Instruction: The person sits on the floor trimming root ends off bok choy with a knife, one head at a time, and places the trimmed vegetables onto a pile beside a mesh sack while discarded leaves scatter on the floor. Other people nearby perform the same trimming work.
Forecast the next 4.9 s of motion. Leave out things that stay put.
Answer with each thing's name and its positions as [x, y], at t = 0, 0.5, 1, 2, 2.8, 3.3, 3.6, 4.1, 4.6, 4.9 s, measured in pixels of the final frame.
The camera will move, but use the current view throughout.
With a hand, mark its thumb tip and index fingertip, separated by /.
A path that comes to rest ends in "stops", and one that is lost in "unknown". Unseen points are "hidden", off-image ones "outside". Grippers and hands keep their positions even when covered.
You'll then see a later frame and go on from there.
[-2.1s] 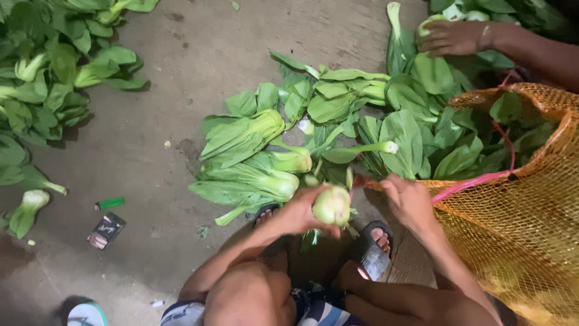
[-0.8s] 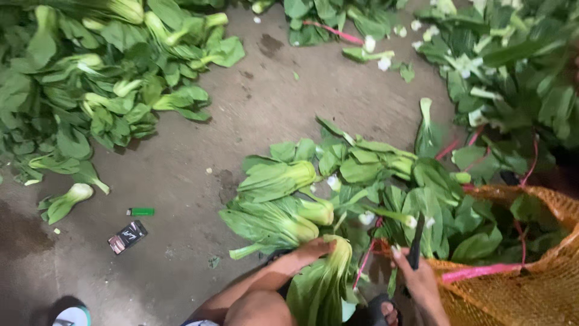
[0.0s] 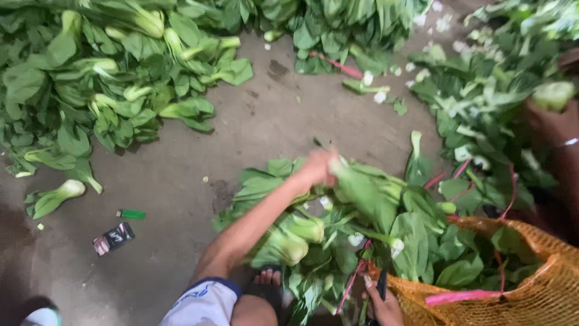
black-handled knife: [381, 285] [382, 290] [410, 281] [364, 288] [381, 260] [378, 265] [388, 279] [396, 279] [424, 276] [414, 257]
bok choy head: [262, 188] [272, 195] [335, 226] [357, 261] [353, 276] [357, 278] [355, 280] [370, 281] [391, 274] [347, 267]
left hand: [333, 153]/[335, 151] [302, 211]/[295, 177] [328, 245]/[330, 198] [352, 290]/[353, 242] [343, 304]/[348, 255] [353, 304]/[356, 255] [357, 303]/[359, 255] [349, 278]/[364, 255] [364, 270]/[362, 229] [344, 280]/[362, 276]
right hand: [367, 280]/[363, 288] [371, 295]/[368, 288] [398, 287]/[396, 278] [372, 303]/[392, 300] [399, 284]/[409, 291] [392, 283]/[399, 290] [372, 299]/[377, 273] [371, 297]/[381, 268] [401, 283]/[400, 263] [399, 267]/[390, 267]

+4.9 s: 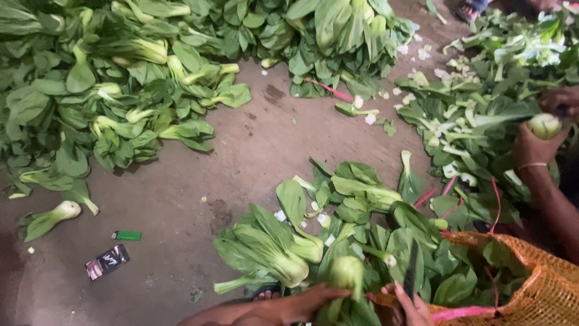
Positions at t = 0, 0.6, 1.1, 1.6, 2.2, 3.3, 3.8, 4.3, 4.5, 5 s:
black-handled knife: [410, 276] [404, 281] [392, 303] [395, 304] [360, 301] [411, 299] [420, 291] [397, 293] [397, 295] [396, 300]
bok choy head: [346, 285] [332, 15] hidden hidden hidden hidden hidden hidden hidden hidden
bok choy head: [289, 238] [289, 238] [286, 237] [298, 243] [349, 269] [343, 288] [335, 105] hidden hidden hidden
bok choy head: [264, 256] [264, 256] [264, 256] [264, 256] [264, 256] [264, 256] [264, 256] [268, 242] [267, 251] [318, 262]
left hand: [343, 299]/[360, 296] [317, 75]/[329, 80] [304, 277]/[300, 237] [313, 275]/[309, 238] [350, 304]/[343, 254] [342, 281]/[339, 259] [280, 101]/[300, 94] [300, 278]/[309, 237] [296, 283]/[301, 243] [318, 263]/[323, 236]
right hand: [396, 286]/[387, 287] [389, 292]/[383, 289] [385, 309]/[375, 309] [384, 315]/[380, 311] [371, 313]/[387, 310] [424, 303]/[409, 319] [425, 268]/[411, 272] [389, 270]/[385, 265] [394, 320]/[388, 317] [394, 317]/[390, 313]

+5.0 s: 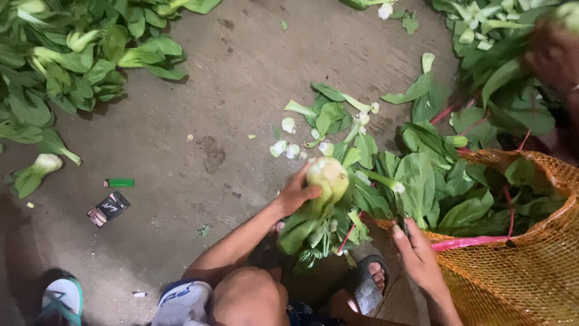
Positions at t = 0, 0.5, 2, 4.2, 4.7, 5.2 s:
black-handled knife: [401, 217] [361, 224] [356, 226] [397, 197] [389, 218] [336, 260]
bok choy head: [318, 192] [336, 207] [342, 213] [273, 91] hidden hidden
left hand: [319, 190]/[325, 159] [345, 233]/[335, 182] [349, 236]/[336, 190] [264, 47]/[249, 6] [358, 70]/[352, 81] [408, 179]/[397, 146]
right hand: [398, 233]/[394, 229] [369, 236]/[378, 233] [362, 235]/[375, 234] [401, 168]/[398, 168] [372, 220]/[369, 223] [325, 263]/[328, 273]

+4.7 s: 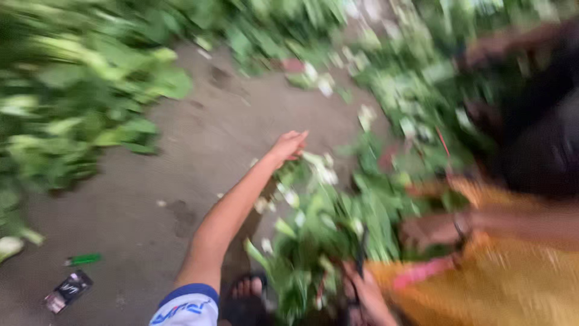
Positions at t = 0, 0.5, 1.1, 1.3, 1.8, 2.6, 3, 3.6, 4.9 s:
black-handled knife: [360, 258] [319, 312] [316, 314] [316, 313] [326, 325] [370, 272] [347, 270] [334, 269] [365, 252]
bok choy head: hidden [364, 243] [339, 247] [305, 245] [286, 240] [292, 215] [315, 248] [319, 258] [321, 273]
left hand: [308, 132]/[305, 141] [368, 218]/[354, 190] [325, 233]/[323, 222] [279, 236]/[277, 226] [273, 247]/[273, 228] [298, 227]/[287, 193] [327, 276]/[313, 226] [330, 282]/[314, 237] [326, 264]/[327, 235]
right hand: [345, 263]/[343, 266] [309, 318]/outside [308, 318]/[309, 318] [308, 320]/[312, 321] outside [360, 292]/[353, 282] [355, 275]/[364, 273] [339, 276]/[357, 276] [344, 269]/[347, 259]

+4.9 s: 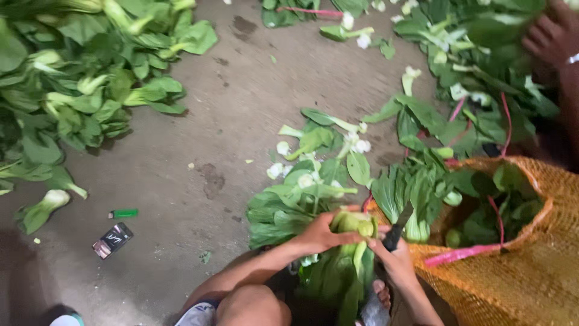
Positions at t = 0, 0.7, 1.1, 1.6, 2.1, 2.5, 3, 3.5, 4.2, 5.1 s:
black-handled knife: [396, 229] [396, 230] [391, 219] [391, 228] [385, 232] [397, 236] [391, 237] [365, 240] [398, 212] [405, 207]
bok choy head: [348, 246] [364, 241] [351, 239] hidden hidden hidden hidden hidden hidden hidden
bok choy head: [276, 216] [276, 216] [276, 216] [276, 216] [298, 225] [321, 210] [332, 202] [342, 217] [342, 240] [403, 230]
left hand: [356, 238]/[359, 209] [341, 203]/[351, 204] [349, 235]/[347, 219] outside [305, 252]/[310, 212] [319, 213]/[321, 183] [344, 229]/[338, 173] [352, 246]/[346, 196] [345, 267]/[349, 216] [333, 218]/[315, 185]
right hand: [372, 244]/[376, 234] [373, 242]/[375, 221] [378, 233]/[370, 228] [377, 237]/[371, 243] [378, 243]/[374, 239] [388, 243]/[385, 229] [391, 251]/[396, 243] [374, 251]/[398, 247] [408, 228]/[422, 238] [424, 234]/[414, 210]

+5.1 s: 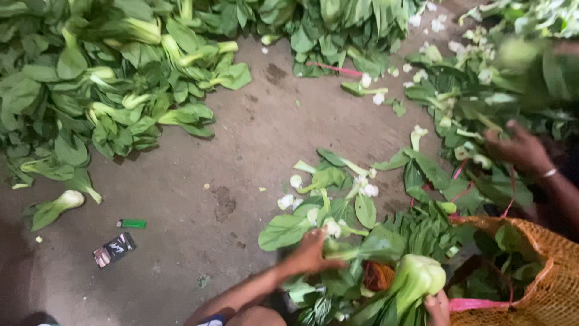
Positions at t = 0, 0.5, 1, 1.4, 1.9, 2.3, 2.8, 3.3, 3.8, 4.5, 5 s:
black-handled knife: [410, 263] [413, 261] [429, 277] outside outside hidden hidden hidden hidden hidden [446, 290]
bok choy head: [409, 285] [332, 265] hidden hidden hidden hidden hidden hidden hidden hidden hidden
bunch of bok choy: hidden hidden hidden hidden hidden [482, 251] [469, 257] [479, 266] [474, 274] [341, 245] [316, 231]
left hand: [338, 264]/[323, 228] [331, 251]/[340, 242] [354, 171]/[360, 180] [386, 237]/[387, 240] outside/[475, 282] [493, 307]/[497, 255] [483, 295]/[491, 264] [495, 268]/[501, 275] [475, 271]/[482, 274] [322, 247]/[321, 239] [314, 232]/[310, 220]
right hand: [430, 294]/[419, 267] [397, 276]/[393, 268] [411, 291]/[406, 284] outside outside outside outside outside outside outside [435, 306]/[425, 293]

